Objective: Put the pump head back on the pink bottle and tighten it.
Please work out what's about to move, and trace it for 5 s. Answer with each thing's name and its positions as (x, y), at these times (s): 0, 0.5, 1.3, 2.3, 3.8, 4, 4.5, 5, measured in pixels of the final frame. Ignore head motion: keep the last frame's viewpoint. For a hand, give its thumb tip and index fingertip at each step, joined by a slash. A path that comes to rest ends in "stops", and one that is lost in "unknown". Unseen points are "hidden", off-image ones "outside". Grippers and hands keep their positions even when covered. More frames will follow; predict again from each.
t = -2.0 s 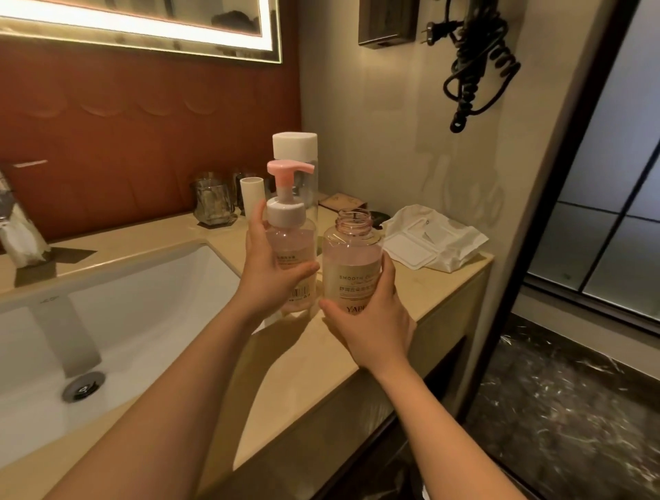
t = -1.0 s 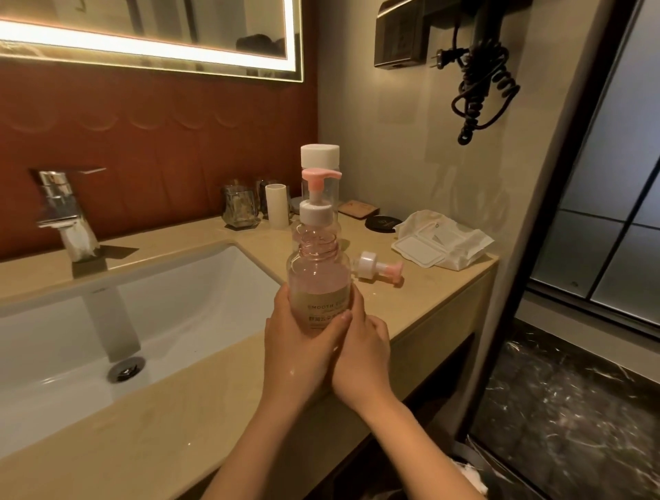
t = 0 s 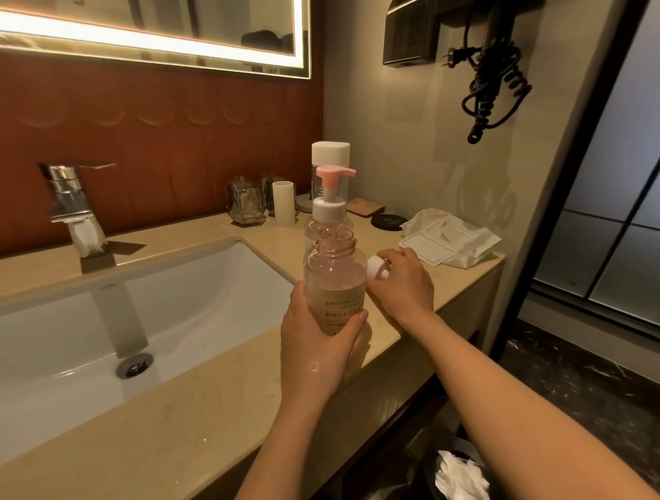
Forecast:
pink pump bottle: (336, 288) (334, 287) (334, 289) (339, 302) (340, 289) stops
pink and white pump head: (379, 268) (435, 262) (417, 326) (412, 327) (387, 61) (361, 121) (331, 218) (334, 219)
left hand: (367, 308)/(320, 269) (364, 312)/(321, 273) (362, 312)/(292, 256) (436, 358)/(447, 319) (372, 280)/(323, 224) (371, 281)/(320, 226) (363, 283)/(306, 222) (361, 275)/(304, 217)
right hand: (365, 271)/(378, 250) (429, 257)/(444, 251) (427, 311)/(427, 283) (434, 321)/(433, 279) (363, 83)/(373, 67) (338, 138)/(345, 120) (318, 237)/(320, 209) (309, 234)/(325, 201)

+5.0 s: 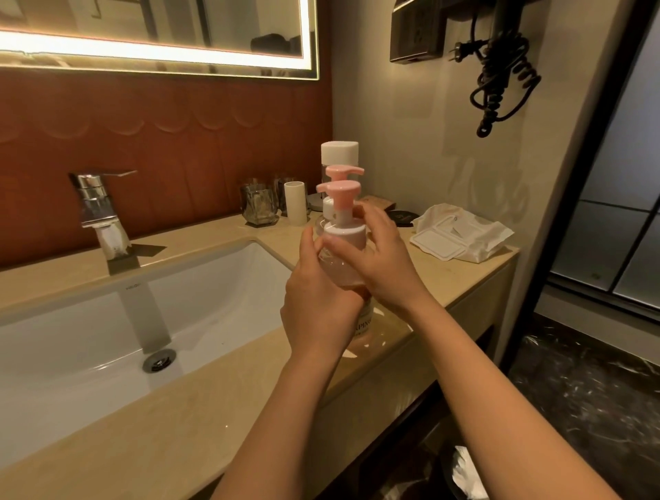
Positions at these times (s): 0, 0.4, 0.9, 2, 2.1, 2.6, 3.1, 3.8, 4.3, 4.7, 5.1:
pink pump bottle: (348, 283) (347, 284) (346, 285) (346, 289) (346, 288) (345, 285) (348, 286) (346, 284) (349, 284) (371, 284) (388, 263)
pink pump bottle: (329, 211) (329, 211) (329, 211) (329, 211) (329, 211) (329, 211) (329, 211) (329, 211) (329, 211) (329, 211) (348, 237)
pink and white pump head: (343, 216) (344, 216) (347, 217) (345, 219) (345, 219) (344, 218) (345, 218) (344, 218) (349, 219) (371, 217) (391, 200)
left hand: (371, 270)/(315, 215) (369, 277)/(318, 219) (367, 271)/(318, 219) (376, 275)/(320, 220) (376, 274)/(322, 220) (372, 277)/(317, 224) (379, 276)/(322, 222) (379, 277)/(326, 224) (378, 285)/(334, 229) (383, 296)/(356, 211) (365, 254)/(329, 191)
right hand: (320, 232)/(335, 200) (318, 234)/(344, 209) (314, 228)/(340, 212) (310, 243)/(334, 208) (308, 242)/(323, 206) (308, 243)/(337, 211) (330, 239)/(338, 214) (315, 230)/(313, 220) (315, 228)/(329, 213) (348, 246)/(358, 220) (372, 228)/(382, 213)

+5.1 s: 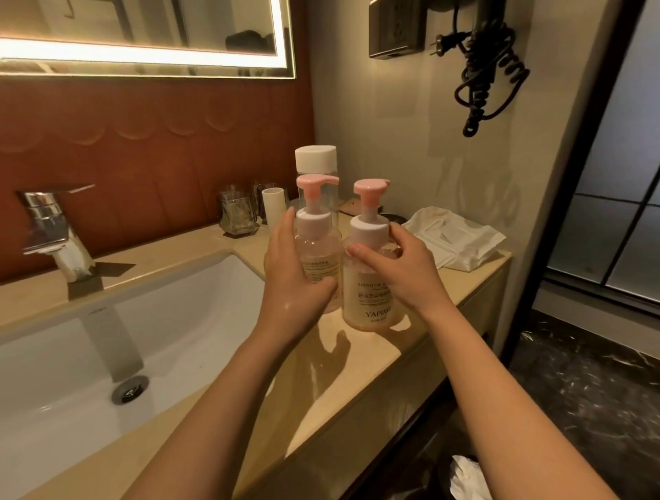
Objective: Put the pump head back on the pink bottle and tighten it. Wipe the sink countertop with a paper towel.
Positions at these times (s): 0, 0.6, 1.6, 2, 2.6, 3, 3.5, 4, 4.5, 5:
pink pump bottle: (369, 282) (350, 251) (340, 233) (346, 229) stops
pink pump bottle: (318, 262) (304, 246) (303, 234) (311, 242) stops
pink and white pump head: (369, 213) (347, 189) (338, 173) stops
left hand: (343, 273)/(300, 204) (322, 244)/(295, 190) (323, 216)/(283, 189) (277, 244)/(265, 246) outside unknown
right hand: (349, 245)/(361, 226) (331, 213)/(341, 199) (318, 191)/(341, 172) (350, 206)/(359, 199) outside unknown

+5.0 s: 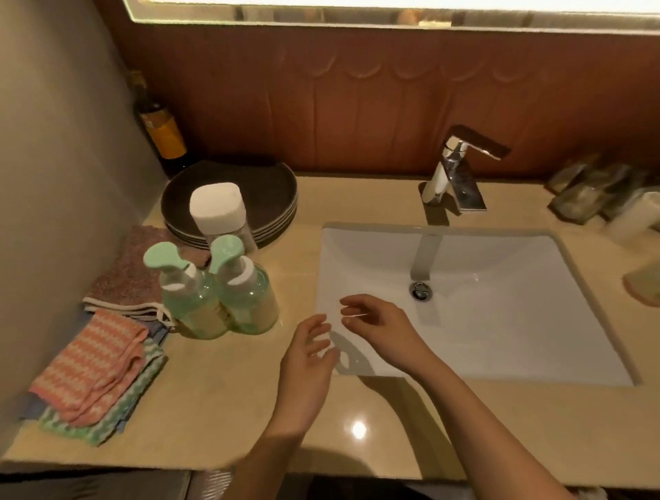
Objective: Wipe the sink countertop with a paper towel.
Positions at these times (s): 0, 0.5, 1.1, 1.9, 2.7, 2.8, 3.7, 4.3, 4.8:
white paper towel roll: (633, 218) (633, 218) (633, 218) (646, 206) (550, 298) (554, 296) (573, 287) (594, 295) (579, 308)
white paper towel sheet: hidden hidden hidden hidden hidden hidden (545, 291) (555, 273) (532, 279)
left hand: (335, 345)/(332, 315) (510, 366)/(531, 353) (603, 321)/(620, 309) (574, 283)/(588, 274) (540, 296)/(549, 305) (543, 296)/(546, 302) (564, 298)/(557, 289) (546, 248)/(574, 240) (494, 226)/(519, 245)
right hand: (342, 317)/(337, 300) (538, 356)/(537, 337) (601, 313)/(599, 288) (610, 219)/(628, 206) (578, 271)/(592, 284) (585, 272)/(597, 284) (605, 296)/(551, 279) (629, 293)/(562, 278) (623, 297)/(543, 279)

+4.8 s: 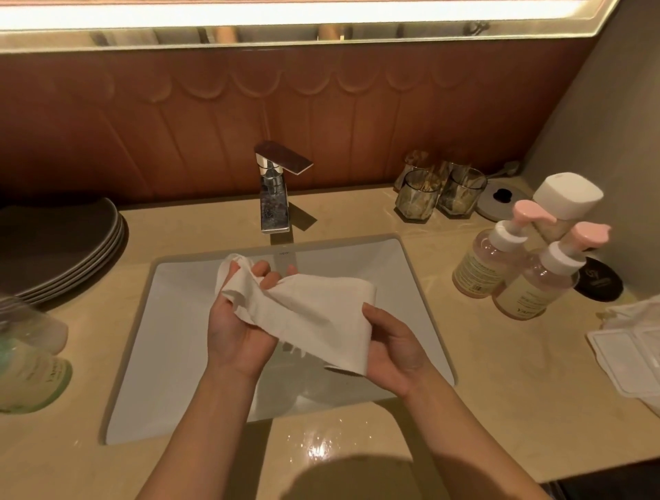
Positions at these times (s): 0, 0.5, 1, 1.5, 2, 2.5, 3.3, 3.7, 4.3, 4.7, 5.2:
white paper towel roll: (351, 325) (356, 322) (358, 330) (359, 322) (370, 317) (378, 318) (378, 325) (368, 308) (353, 300) (409, 285) (405, 261)
white paper towel sheet: (284, 305) (280, 308) (313, 327) (310, 318) (319, 320) (324, 322) (324, 324) (323, 315) (326, 323) (326, 336) (328, 283)
left hand: (243, 254)/(257, 273) (247, 267)/(242, 279) (324, 292)/(300, 309) (317, 285)/(301, 305) (322, 292)/(304, 312) (329, 296)/(313, 314) (331, 290)/(320, 310) (335, 288)/(319, 300) (332, 298)/(324, 302) (319, 308)/(305, 341) (315, 268)/(333, 272)
right hand: (354, 315)/(321, 297) (353, 309)/(318, 293) (335, 311)/(312, 306) (342, 302)/(311, 299) (345, 313)/(333, 294) (363, 313)/(343, 297) (357, 308)/(330, 300) (342, 275)/(337, 279) (325, 276)/(334, 290) (384, 251)/(396, 269) (394, 255)/(413, 244)

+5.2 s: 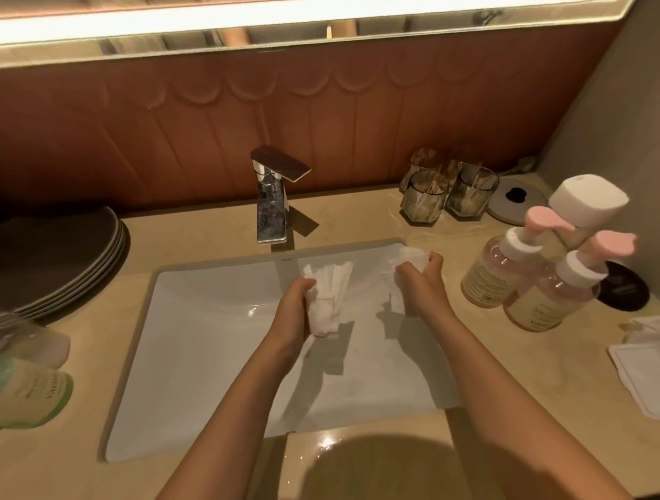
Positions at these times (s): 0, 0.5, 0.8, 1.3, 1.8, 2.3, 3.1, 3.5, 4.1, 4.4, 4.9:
white paper towel roll: (409, 270) (450, 219) (455, 218) (451, 225) stops
white paper towel sheet: (326, 297) (354, 253) (361, 255) (335, 283) (287, 345) (262, 352) (265, 383) (311, 371) (297, 379) (278, 359) (207, 404)
left hand: (312, 282)/(332, 285) (358, 275)/(353, 245) (364, 276)/(362, 247) (337, 305)/(329, 263) (302, 358)/(276, 314) (282, 361)/(255, 325) (230, 332)/(236, 340) (222, 337)/(207, 324) (280, 379)/(275, 357) (260, 364)/(253, 361) (154, 373)/(155, 359)
right hand: (397, 265)/(418, 252) (438, 220)/(467, 206) (432, 219)/(483, 203) (366, 264)/(388, 233) (282, 380)/(289, 326) (283, 374)/(293, 377) (269, 386)/(267, 390) (317, 339)/(307, 336) (309, 363)/(313, 317) (301, 348)/(300, 344) (220, 347)/(226, 346)

